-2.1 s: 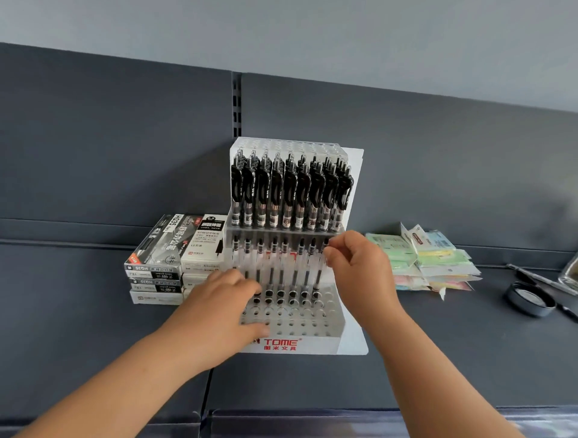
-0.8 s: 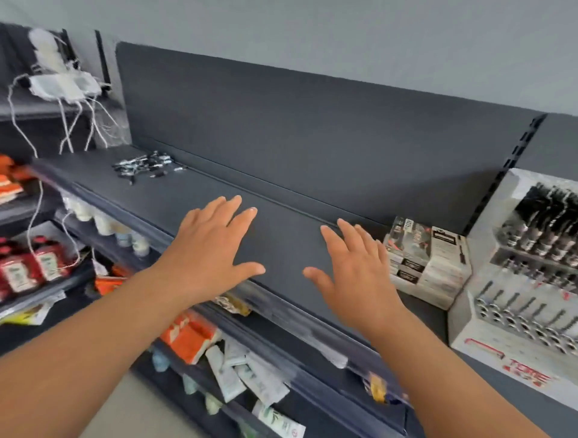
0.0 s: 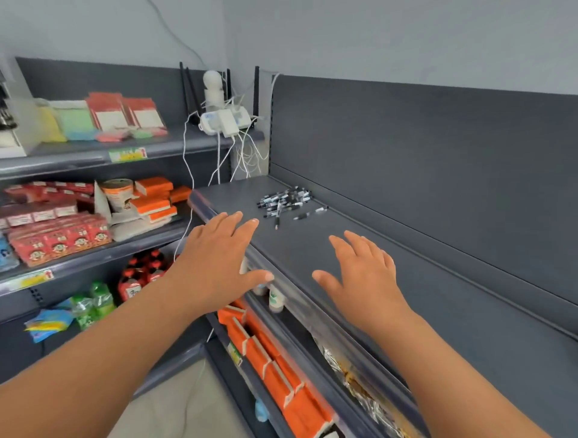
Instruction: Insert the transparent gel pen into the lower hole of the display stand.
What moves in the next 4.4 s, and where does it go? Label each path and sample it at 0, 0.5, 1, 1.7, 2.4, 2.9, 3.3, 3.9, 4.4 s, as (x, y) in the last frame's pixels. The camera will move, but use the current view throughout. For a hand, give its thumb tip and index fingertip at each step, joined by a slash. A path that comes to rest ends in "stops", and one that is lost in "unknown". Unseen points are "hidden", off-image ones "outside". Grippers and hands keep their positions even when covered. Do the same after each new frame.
bunch of transparent gel pens: hidden hidden hidden (278, 191) (275, 189) (279, 174) (291, 177) (394, 254) outside
small bunch of transparent gel pens: hidden hidden hidden (301, 199) (298, 194) (300, 182) (308, 174) (413, 265) hidden
left hand: (274, 268)/(257, 211) (274, 206)/(262, 181) (288, 208)/(271, 207) (281, 187)/(273, 187) (282, 193)/(275, 187) (284, 175)/(286, 176) (308, 173)/(307, 175) (415, 271)/(419, 272) outside
right hand: (316, 264)/(332, 230) (297, 214)/(310, 201) (300, 203)/(304, 205) (297, 193)/(310, 199) (294, 196)/(297, 201) (295, 189)/(293, 186) (299, 184)/(305, 173) (380, 277)/(396, 262) outside

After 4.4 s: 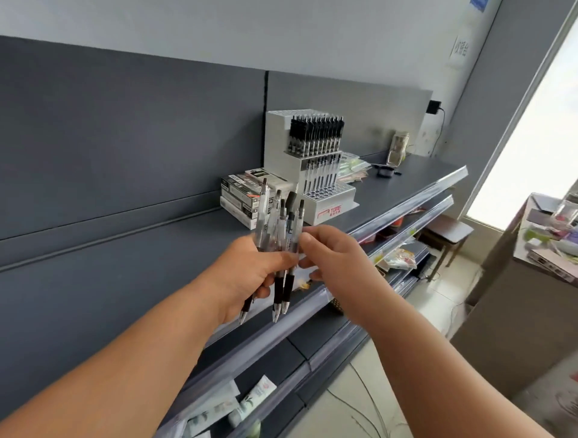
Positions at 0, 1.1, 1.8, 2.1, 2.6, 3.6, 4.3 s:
bunch of transparent gel pens: (269, 248) (302, 170) (329, 162) (323, 163) (319, 155) (292, 166) (308, 157)
transparent gel pen: (294, 256) (357, 151) (353, 152) (347, 164) stops
transparent gel pen: hidden (303, 170) (331, 166) (324, 166) (325, 161) (318, 175) hidden
transparent gel pen: hidden hidden hidden hidden hidden (299, 164) (322, 158)
left hand: (299, 256)/(296, 251) (316, 173)/(313, 168) (344, 166)/(332, 164) (333, 168)/(330, 164) (335, 160)/(329, 156) (310, 168)/(301, 166) (325, 164)/(317, 160)
right hand: (300, 232)/(290, 237) (361, 142)/(361, 138) (350, 145)/(349, 145) (345, 160)/(345, 163) (342, 149)/(343, 153) (314, 170)/(315, 172) (326, 139)/(326, 138)

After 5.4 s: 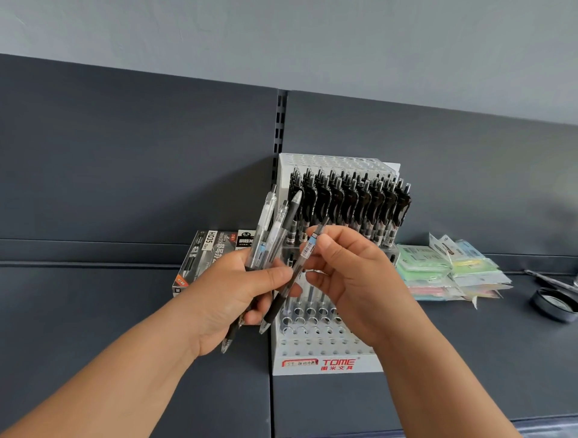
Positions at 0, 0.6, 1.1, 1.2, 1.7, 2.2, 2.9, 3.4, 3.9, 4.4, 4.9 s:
bunch of transparent gel pens: (256, 262) (250, 265) (247, 264) (246, 265) (266, 260) (275, 215) (269, 248) (281, 261) (273, 255) (286, 267) hidden
transparent gel pen: (294, 275) (312, 275) (306, 290) (305, 291) hidden hidden hidden hidden hidden hidden hidden
transparent gel pen: (278, 239) (265, 250) (268, 247) (268, 248) (318, 249) (311, 255) (323, 281) hidden hidden hidden hidden
transparent gel pen: hidden hidden hidden hidden hidden hidden (290, 234) (319, 252) (346, 271) (332, 289) hidden
transparent gel pen: hidden hidden hidden hidden hidden hidden hidden hidden hidden (309, 249) (374, 262)
transparent gel pen: hidden hidden hidden hidden hidden hidden hidden hidden hidden (274, 283) (292, 255)
left hand: (290, 272)/(284, 269) (269, 267)/(279, 261) (268, 257)/(270, 254) (267, 257)/(271, 254) (297, 277)/(288, 265) (300, 227)/(299, 227) (281, 241)/(283, 250) (309, 260)/(309, 263) (292, 247)/(298, 258) (296, 261)/(304, 265) (301, 254)/(321, 256)
right hand: (314, 240)/(313, 243) (318, 245)/(319, 249) (305, 276)/(308, 288) (307, 275)/(309, 286) (323, 236)/(329, 226) (332, 273)/(339, 268) (324, 265)/(324, 268) (342, 230)/(332, 235) (353, 242)/(348, 247) (339, 257)/(346, 268) (391, 229)/(381, 245)

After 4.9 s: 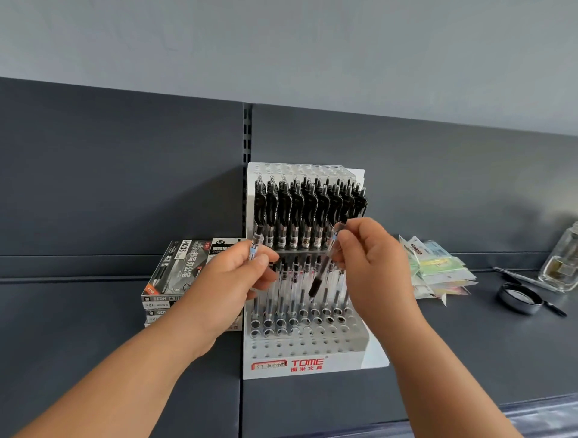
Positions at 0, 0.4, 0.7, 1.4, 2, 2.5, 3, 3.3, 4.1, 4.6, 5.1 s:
transparent gel pen: (326, 260) (306, 292) (306, 295) hidden hidden hidden hidden hidden hidden hidden hidden
transparent gel pen: (253, 257) (252, 258) (259, 274) (349, 269) (326, 296) hidden hidden hidden hidden hidden hidden
left hand: (262, 256)/(280, 257) (260, 260)/(279, 255) (271, 263)/(288, 245) (307, 306)/(300, 271) (283, 344)/(270, 299) (189, 341)/(169, 285) outside unknown
right hand: (344, 229)/(335, 244) (311, 274)/(307, 281) (311, 262)/(317, 274) (360, 238)/(359, 245) (325, 276)/(326, 285) (256, 291)/(261, 270) outside outside outside outside outside

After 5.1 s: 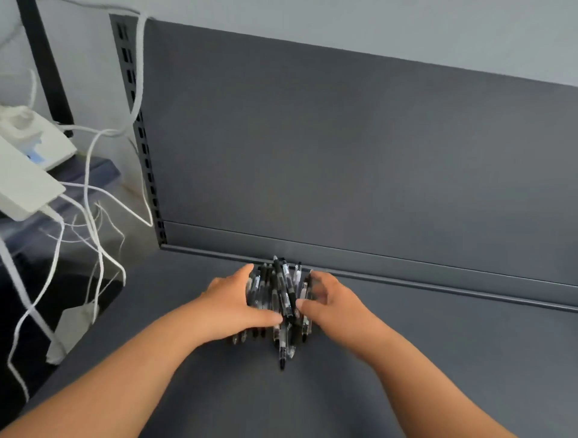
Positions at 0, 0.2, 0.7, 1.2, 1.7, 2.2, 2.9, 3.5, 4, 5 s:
bunch of transparent gel pens: (257, 303) (264, 305) (265, 307) (246, 288) (328, 305) outside outside outside outside outside
small bunch of transparent gel pens: (301, 303) (297, 308) (296, 313) (318, 304) (398, 314) outside hidden outside hidden hidden
transparent gel pen: hidden hidden hidden (336, 336) (419, 354) outside hidden outside outside outside
left hand: (285, 318)/(253, 261) (273, 281)/(256, 278) (278, 303)/(276, 295) (256, 282)/(257, 282) (356, 293)/(360, 289) outside outside outside outside outside
right hand: (294, 302)/(308, 269) (291, 283)/(314, 276) (279, 303)/(289, 294) (309, 300)/(308, 295) (381, 303)/(391, 301) outside outside outside outside outside

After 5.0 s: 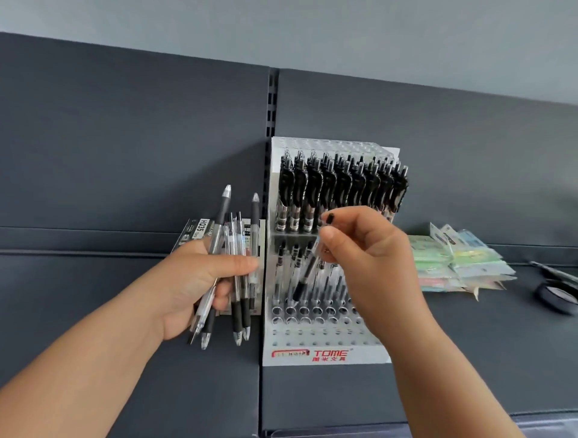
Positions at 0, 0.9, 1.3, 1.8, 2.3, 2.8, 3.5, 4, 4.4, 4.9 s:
bunch of transparent gel pens: (226, 273) (246, 264) (275, 267) (289, 271) (290, 277) (313, 283) (311, 281) (313, 278) (323, 283) (311, 282)
transparent gel pen: (254, 248) (277, 243) (368, 225) (378, 262) (361, 285) hidden hidden hidden hidden hidden
transparent gel pen: hidden hidden hidden hidden (311, 290) (336, 302) (404, 255) (377, 285) hidden hidden
transparent gel pen: hidden hidden hidden hidden hidden hidden hidden (333, 297) (344, 300) (391, 275)
left hand: (263, 266)/(251, 257) (287, 249)/(278, 238) (314, 251)/(304, 245) (330, 263)/(315, 253) (332, 276)/(319, 268) (357, 292)/(348, 285) (348, 290)/(335, 275) (354, 292)/(343, 280) (382, 300)/(365, 277) (347, 264)/(342, 272)
right hand: (321, 230)/(318, 226) (299, 272)/(281, 255) (387, 213)/(402, 211) (382, 237)/(381, 241) (362, 265)/(363, 274) (348, 254)/(340, 252) (411, 230)/(419, 236) (380, 262)/(388, 267) (358, 255)/(361, 257) (393, 256)/(396, 259)

